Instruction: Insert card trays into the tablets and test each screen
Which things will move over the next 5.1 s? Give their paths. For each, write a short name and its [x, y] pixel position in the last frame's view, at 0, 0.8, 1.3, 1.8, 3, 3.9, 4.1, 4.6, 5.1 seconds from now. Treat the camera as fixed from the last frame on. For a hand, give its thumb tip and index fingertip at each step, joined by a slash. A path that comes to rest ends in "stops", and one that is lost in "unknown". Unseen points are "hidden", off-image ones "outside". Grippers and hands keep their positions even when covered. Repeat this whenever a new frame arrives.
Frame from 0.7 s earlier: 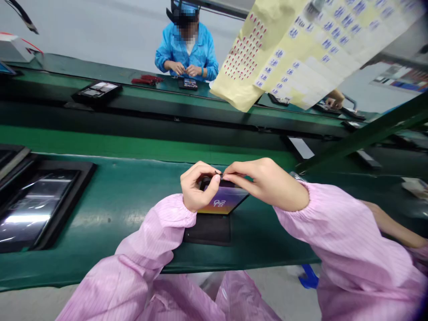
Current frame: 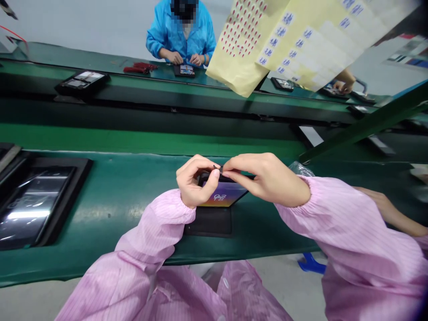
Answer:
black tablet with colorful lock screen: [220, 193] [223, 186] [222, 182] stops
left hand: [218, 171]/[218, 169] [218, 155]/[217, 155] [216, 146]/[213, 148] stops
right hand: [226, 173]/[226, 181] [227, 213]/[214, 204] [243, 194]/[242, 175] [225, 214]/[218, 202] [226, 212]/[223, 199] [234, 197]/[238, 177] [228, 203]/[229, 185] [243, 191]/[250, 172] [240, 191]/[245, 172]

